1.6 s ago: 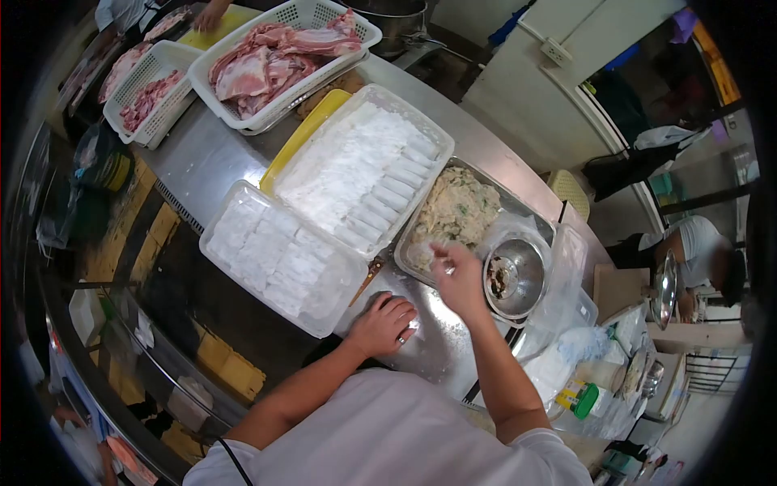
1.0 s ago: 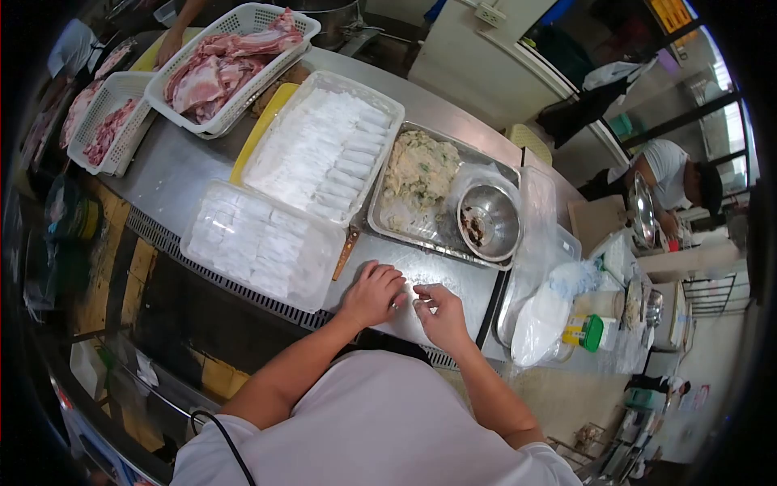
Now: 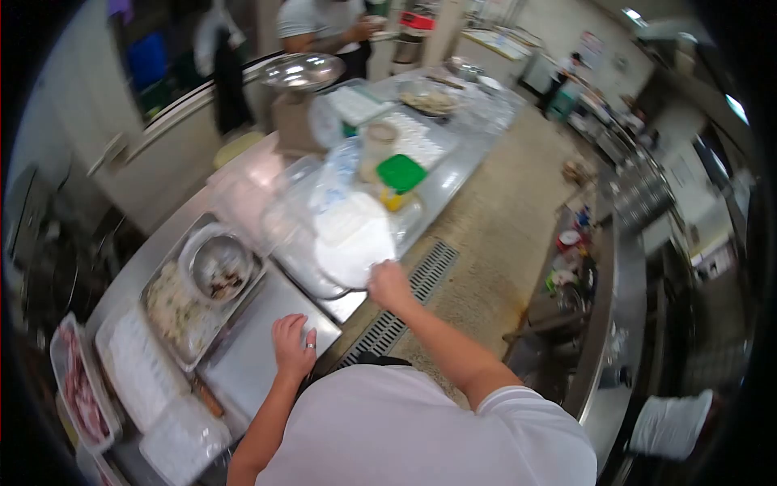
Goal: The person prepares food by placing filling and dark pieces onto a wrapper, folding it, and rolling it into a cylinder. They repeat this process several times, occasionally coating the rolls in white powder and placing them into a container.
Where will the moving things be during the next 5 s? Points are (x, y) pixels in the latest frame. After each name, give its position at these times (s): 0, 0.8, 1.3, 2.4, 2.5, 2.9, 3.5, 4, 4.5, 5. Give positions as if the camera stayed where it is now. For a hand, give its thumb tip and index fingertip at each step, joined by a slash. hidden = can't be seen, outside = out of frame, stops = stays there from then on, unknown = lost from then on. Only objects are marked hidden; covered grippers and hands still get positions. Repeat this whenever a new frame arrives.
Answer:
round translucent white wrapper: (354, 253) (356, 254) (354, 247) (314, 312) (297, 323) (261, 355) (257, 342) stops
left hand: (313, 333)/(306, 319) (347, 298)/(347, 284) (337, 304)/(334, 289) (296, 347)/(300, 325) (281, 356)/(285, 340) (265, 397)/(261, 389) (255, 377)/(251, 384) (261, 376)/(242, 368) stops
right hand: (374, 280)/(376, 275) (363, 282)/(365, 281) (359, 277)/(357, 268) (318, 351)/(313, 346) (309, 359)/(303, 353) (293, 367)/(286, 364) (281, 357)/(274, 344) (296, 348)/(287, 329) (195, 327)/(190, 319) (202, 330)/(202, 329)

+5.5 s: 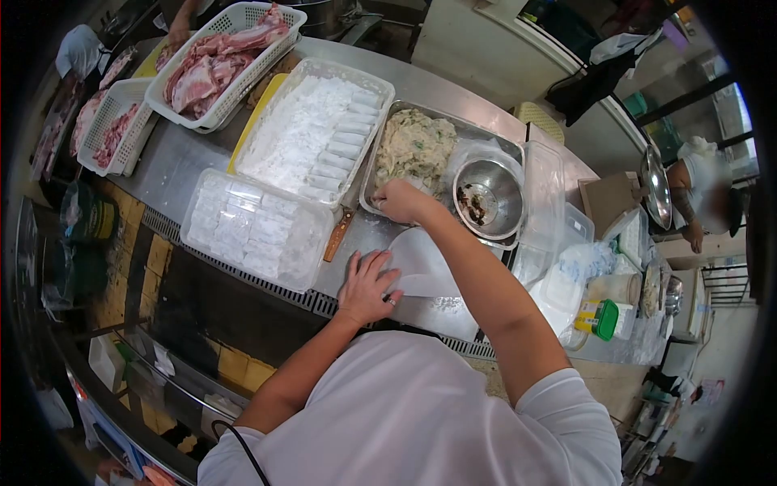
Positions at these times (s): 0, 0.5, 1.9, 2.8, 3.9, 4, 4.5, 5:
portion of beige filling: hidden (384, 187) (412, 288) (419, 289) (420, 289) (421, 290) (420, 289) (414, 290)
right hand: (384, 204)/(374, 200) (386, 190)/(381, 186) (422, 294)/(420, 288) (440, 290)/(434, 282) (446, 292)/(442, 286) (445, 294)/(441, 289) (443, 292)/(442, 291) (423, 295)/(427, 289)

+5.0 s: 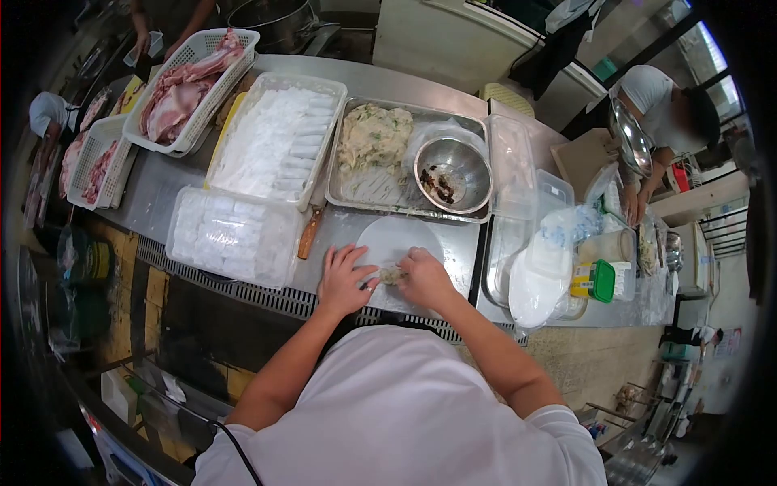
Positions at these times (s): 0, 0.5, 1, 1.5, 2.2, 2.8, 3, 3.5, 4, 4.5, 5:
small dark food piece: hidden hidden hidden hidden (424, 195) (405, 252) (399, 272) stops
small dark food piece: hidden hidden hidden hidden hidden hidden hidden hidden (422, 187) (416, 262) (408, 273)
right hand: (400, 279)/(403, 273) (416, 228)/(401, 215) (402, 179)/(398, 171) (437, 190)/(425, 181) (430, 203)/(426, 199) (413, 256)/(408, 252) (407, 273)/(404, 269) (435, 209)/(430, 201) (426, 192)/(422, 189) (418, 263)/(418, 257) (411, 282)/(414, 282)

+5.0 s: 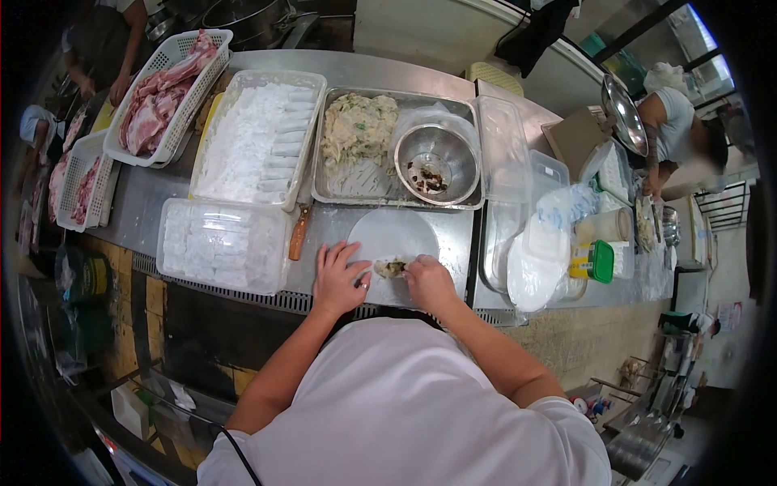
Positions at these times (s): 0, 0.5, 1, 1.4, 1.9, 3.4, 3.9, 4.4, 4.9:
round translucent white wrapper: (393, 242) (393, 242) (393, 242) (393, 242) (399, 246) (401, 244) (399, 250) (395, 273) (398, 274)
left hand: (366, 277)/(367, 266) (367, 277)/(367, 266) (366, 277)/(368, 266) (365, 274)/(363, 259) (359, 246)/(354, 238) (388, 285)/(400, 255) (385, 291)/(394, 251) (373, 312)/(391, 287) (389, 295)/(391, 289)
right hand: (407, 275)/(410, 275) (420, 257)/(416, 253) (465, 193)/(463, 189) (453, 239)/(453, 224) (422, 268)/(429, 271) (402, 282)/(403, 277) (399, 284)/(396, 275) (406, 317)/(404, 289) (401, 299)/(403, 289)

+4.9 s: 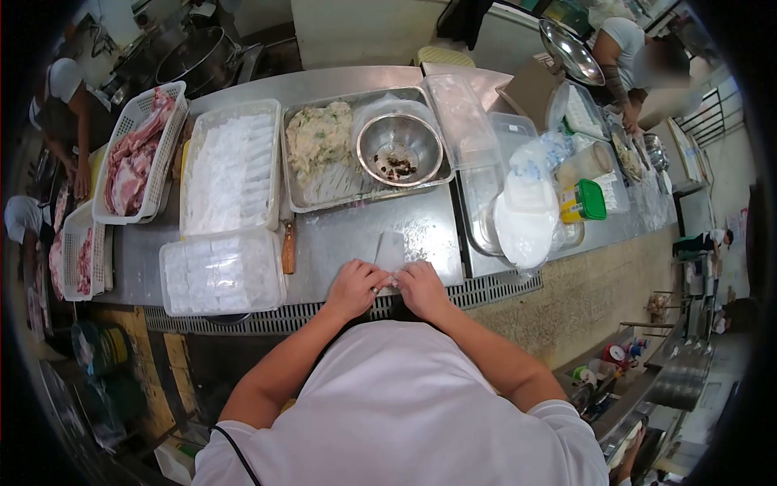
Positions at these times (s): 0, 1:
left hand: (386, 284)/(385, 277) (382, 260)/(385, 252)
right hand: (399, 285)/(397, 275) (400, 267)/(399, 256)

